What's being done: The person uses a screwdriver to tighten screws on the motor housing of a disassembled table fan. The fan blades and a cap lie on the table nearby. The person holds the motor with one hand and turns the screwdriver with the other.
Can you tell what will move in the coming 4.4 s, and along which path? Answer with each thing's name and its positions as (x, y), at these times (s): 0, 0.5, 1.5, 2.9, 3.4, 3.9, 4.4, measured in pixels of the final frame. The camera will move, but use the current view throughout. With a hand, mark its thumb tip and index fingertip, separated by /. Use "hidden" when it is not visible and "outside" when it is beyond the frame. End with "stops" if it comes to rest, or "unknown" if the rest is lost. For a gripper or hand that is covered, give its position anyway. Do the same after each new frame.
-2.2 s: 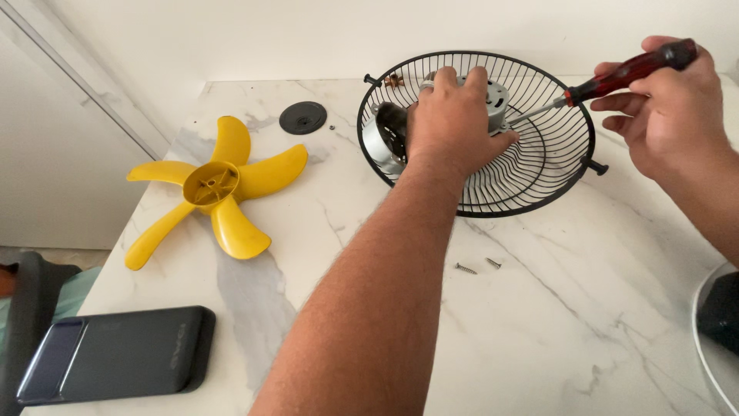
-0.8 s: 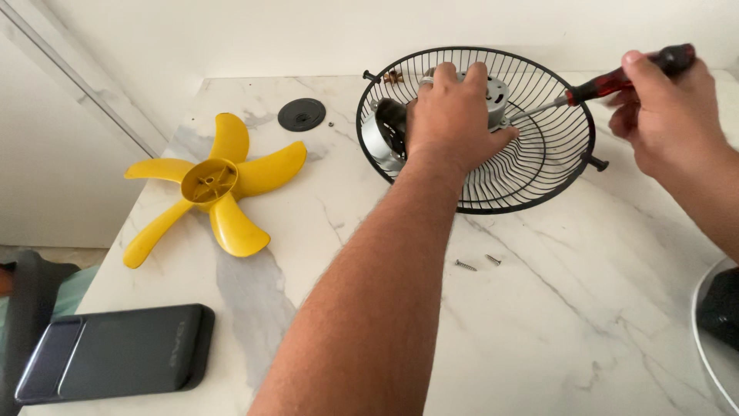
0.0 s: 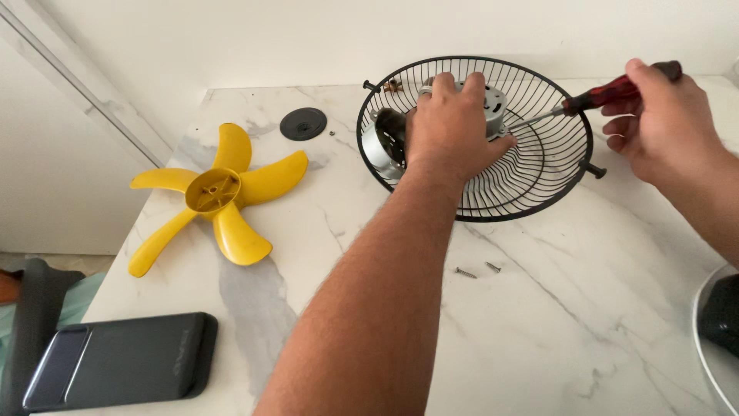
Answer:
right hand: (638, 65)/(616, 89) (634, 66)/(619, 91) (630, 73)/(626, 73) (634, 77)/(637, 64) (632, 78)/(643, 70) (632, 77)/(636, 66) (642, 81)/(643, 59)

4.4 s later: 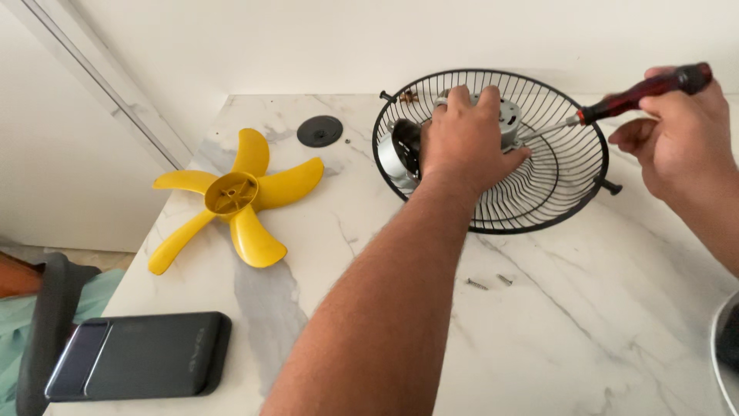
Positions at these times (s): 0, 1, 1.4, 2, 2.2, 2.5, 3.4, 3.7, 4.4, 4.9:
right hand: (657, 98)/(658, 77) (642, 89)/(644, 94) (638, 95)/(645, 94) (644, 100)/(652, 80) (639, 90)/(650, 87) (643, 99)/(651, 85) (650, 82)/(638, 98) (648, 94)/(644, 97) (656, 97)/(664, 88) (648, 93)/(647, 93)

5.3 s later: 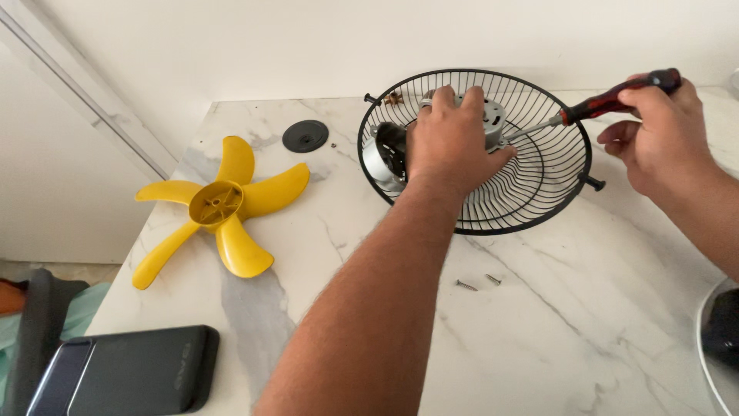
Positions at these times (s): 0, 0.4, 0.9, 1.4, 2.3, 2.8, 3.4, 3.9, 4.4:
red and black screwdriver: (591, 107) (591, 108) (589, 107) (569, 99) (552, 104) (558, 104) (564, 104) (565, 103) (577, 105)
left hand: (512, 158)/(470, 102) (512, 156)/(471, 100) (511, 156)/(471, 94) (501, 148)/(459, 83) (484, 138)/(450, 90) (485, 134)/(453, 86) (487, 137)/(455, 89) (490, 136)/(458, 88) (494, 138)/(463, 90)
right hand: (632, 93)/(639, 83) (632, 85)/(637, 88) (628, 96)/(632, 84) (608, 88)/(607, 67) (581, 94)/(570, 92) (579, 81)/(575, 91) (583, 88)/(577, 100) (586, 89)/(584, 96) (610, 95)/(596, 88)

